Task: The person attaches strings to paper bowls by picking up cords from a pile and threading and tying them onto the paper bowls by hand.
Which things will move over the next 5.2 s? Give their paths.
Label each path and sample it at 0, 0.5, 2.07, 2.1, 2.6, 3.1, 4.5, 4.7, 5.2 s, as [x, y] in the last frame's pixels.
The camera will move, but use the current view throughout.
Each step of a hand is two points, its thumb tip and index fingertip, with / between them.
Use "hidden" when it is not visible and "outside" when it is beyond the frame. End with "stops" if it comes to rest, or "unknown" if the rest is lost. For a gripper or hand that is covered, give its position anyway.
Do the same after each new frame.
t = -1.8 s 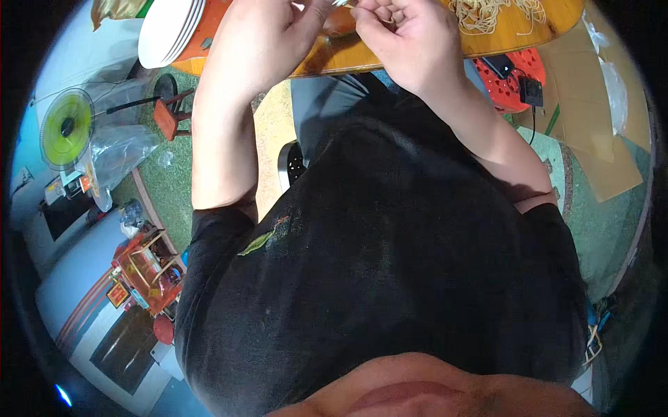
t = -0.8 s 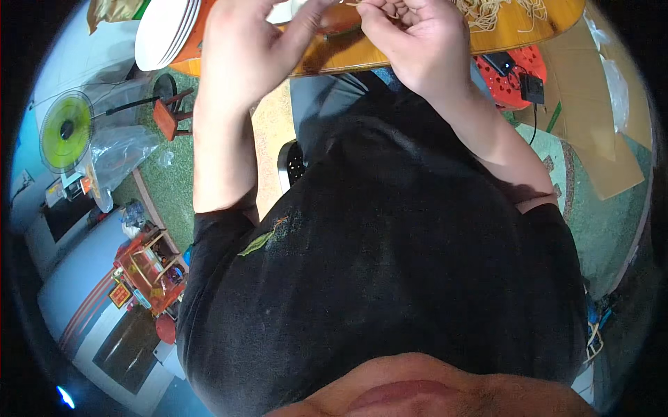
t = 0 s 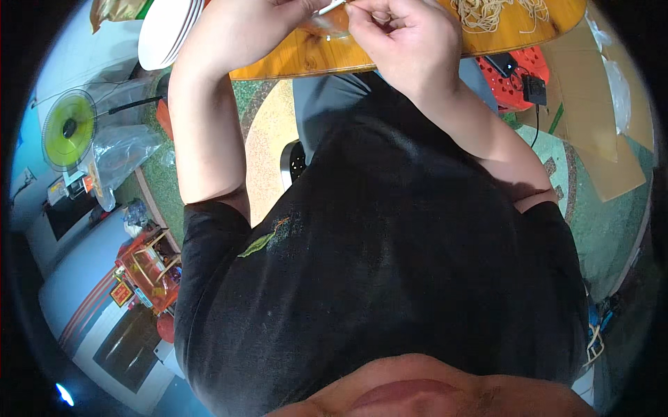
orange paper bowl: [322, 17] [324, 14] [327, 0] [329, 1] [338, 4] [341, 6] [349, 16] [357, 12] [353, 12]
beige string: [347, 5] outside outside outside [388, 2] outside outside outside outside
right hand: [357, 10]/[373, 8] [367, 3]/outside outside outside outside outside outside/[412, 1] outside/[423, 2] outside

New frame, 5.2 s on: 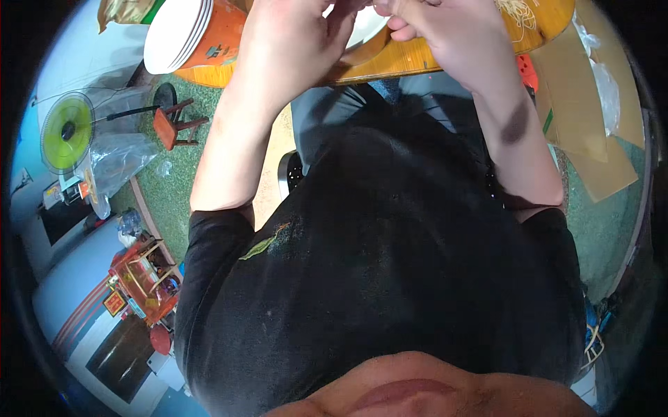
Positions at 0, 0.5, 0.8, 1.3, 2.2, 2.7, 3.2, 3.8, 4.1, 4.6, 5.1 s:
orange paper bowl: [353, 25] [345, 30] [334, 38] [336, 41] [347, 60] [355, 55] [352, 58] [346, 37] [347, 37] [354, 48] [360, 43]
beige string: [374, 5] [369, 22] [376, 14] [369, 11] [394, 26] [390, 19] [398, 24] [400, 27] [403, 22] [410, 27] [404, 35]
left hand: outside outside [380, 34]/[395, 20] outside [404, 24]/[396, 20] [381, 16]/[369, 17] [398, 21]/[384, 20] [388, 23]/[380, 24] [392, 28]/[383, 26] [412, 22]/[417, 12] [385, 16]/[376, 14]
right hand: outside/[383, 3] [389, 3]/[386, 6] [389, 2]/[383, 5] [385, 3]/[382, 7] [413, 9]/[403, 19] [402, 9]/[394, 14] [420, 14]/[410, 15] [413, 22]/[409, 21] [417, 24]/[415, 17] [408, 42]/[415, 28] [425, 45]/[431, 38]

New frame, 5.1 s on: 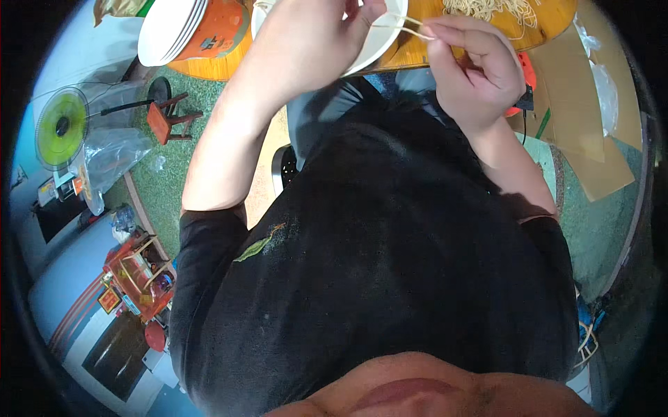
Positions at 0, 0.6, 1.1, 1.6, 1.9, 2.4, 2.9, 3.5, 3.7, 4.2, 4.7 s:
orange paper bowl: [360, 33] [354, 17] [390, 79] outside hidden hidden hidden hidden hidden hidden hidden
beige string: [407, 26] [426, 45] [384, 172] outside hidden hidden hidden hidden hidden hidden hidden
orange paper bowl: [173, 27] [173, 27] [173, 27] [173, 27] [173, 27] [173, 27] [169, 13] [132, 15] hidden outside outside
left hand: [389, 7]/[380, 5] [394, 77]/[399, 49] [306, 124]/[284, 80] [172, 73]/[152, 61] [190, 18]/[141, 10] [189, 34]/[190, 38] [193, 30]/[189, 30] [137, 24]/[132, 31] [95, 61]/[86, 72] [302, 34]/[310, 24] [284, 22]/[300, 4]
right hand: [428, 37]/[435, 30] [448, 30]/[452, 6] [506, 133]/[406, 31] unknown

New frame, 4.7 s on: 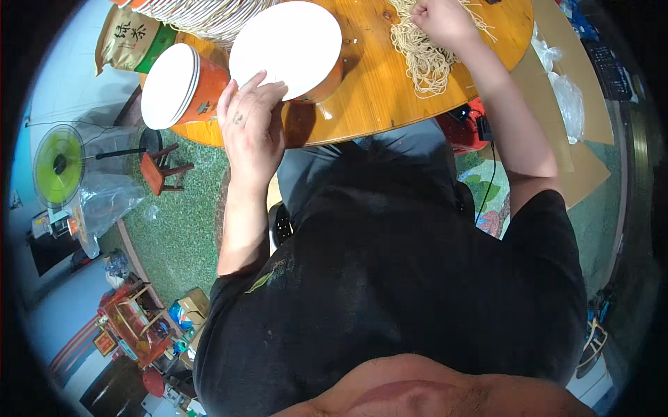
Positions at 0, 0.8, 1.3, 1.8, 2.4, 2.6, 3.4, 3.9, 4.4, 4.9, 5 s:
orange paper bowl: [288, 52] [284, 71] [284, 71] [284, 71] [284, 71] [284, 71] [284, 71] [284, 71] [290, 87] [304, 93] [304, 92]
beige string: hidden [424, 43] [382, 102] [331, 131] [363, 130] [365, 128] [341, 138] [332, 137] [328, 114] [341, 98] [341, 102]
left hand: [270, 107]/[282, 93] [420, 53]/[412, 43] [374, 132]/[372, 135] [319, 138]/[323, 138] [337, 162]/[332, 163] [338, 164]/[334, 165] [332, 139]/[333, 120] [294, 129]/[284, 122] [294, 102]/[293, 89] [302, 117]/[310, 96] [305, 116]/[314, 97]
right hand: [416, 21]/[418, 18] [430, 42]/[425, 36] [406, 58]/[396, 38] [354, 139]/[348, 151] [415, 76]/[388, 71] [417, 75]/[390, 66] [339, 147]/[340, 158] [339, 141]/[336, 141] [339, 111]/[340, 108] [350, 101]/[355, 102] [350, 103]/[356, 103]

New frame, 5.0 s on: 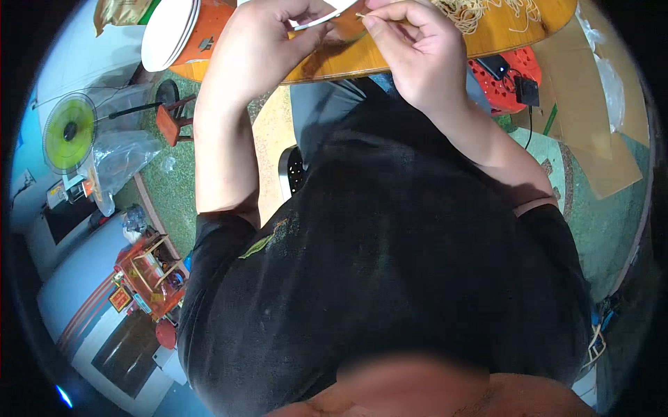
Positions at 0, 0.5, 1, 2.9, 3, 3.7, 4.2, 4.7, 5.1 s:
orange paper bowl: [319, 13] [328, 17] [326, 18] [329, 18] [330, 17] [328, 17] [332, 21] stops
beige string: [362, 16] [365, 19] [364, 17] [370, 20] [371, 19] [371, 19] [371, 16] [375, 23] [379, 23]
left hand: [318, 34]/[329, 14] [351, 34]/[351, 18] [356, 34]/[352, 15] [356, 17]/[362, 10] [357, 15]/[360, 11] [356, 18]/[352, 17] [353, 5]/[358, 2] [349, 15]/[350, 11] [351, 11]/[349, 9]
right hand: [374, 18]/[382, 18] [379, 24]/[390, 23] [375, 21]/[388, 23] [375, 23]/[383, 28] [377, 23]/[385, 27] [377, 22]/[385, 26] [382, 23]/[386, 29] [382, 30]/[387, 34] [389, 26]/[394, 27]

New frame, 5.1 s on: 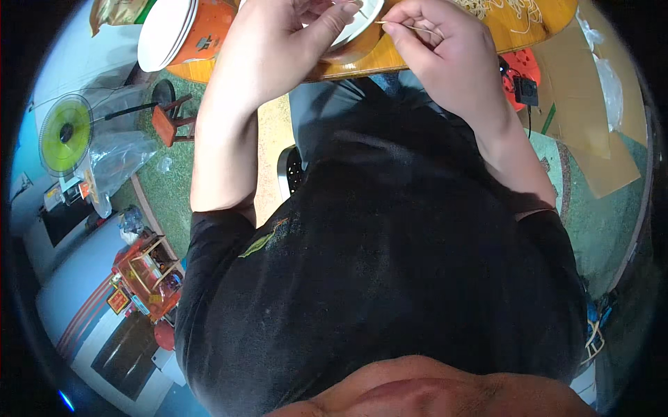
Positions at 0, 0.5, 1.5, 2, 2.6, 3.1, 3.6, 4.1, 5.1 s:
orange paper bowl: [336, 23] [339, 27] [348, 30] [352, 34] stops
beige string: [386, 23] [380, 21] [405, 27] [410, 20] [398, 19] [391, 19] [399, 23] [405, 23] [395, 23]
left hand: [357, 10]/[356, 8] [374, 10]/[373, 1] [388, 30]/[386, 29] [398, 25]/[395, 30] [387, 21]/[391, 16] [385, 13]/[391, 17] [393, 13]/[398, 6] [395, 26]/[386, 16] outside/[376, 6]
right hand: [396, 26]/[402, 27] [392, 24]/[397, 23] [428, 15]/[431, 9] [420, 13]/[413, 1] [412, 32]/[422, 19] [407, 26]/[417, 23] [412, 15]/[408, 24] [416, 10]/[403, 16] [410, 21]/[424, 15]

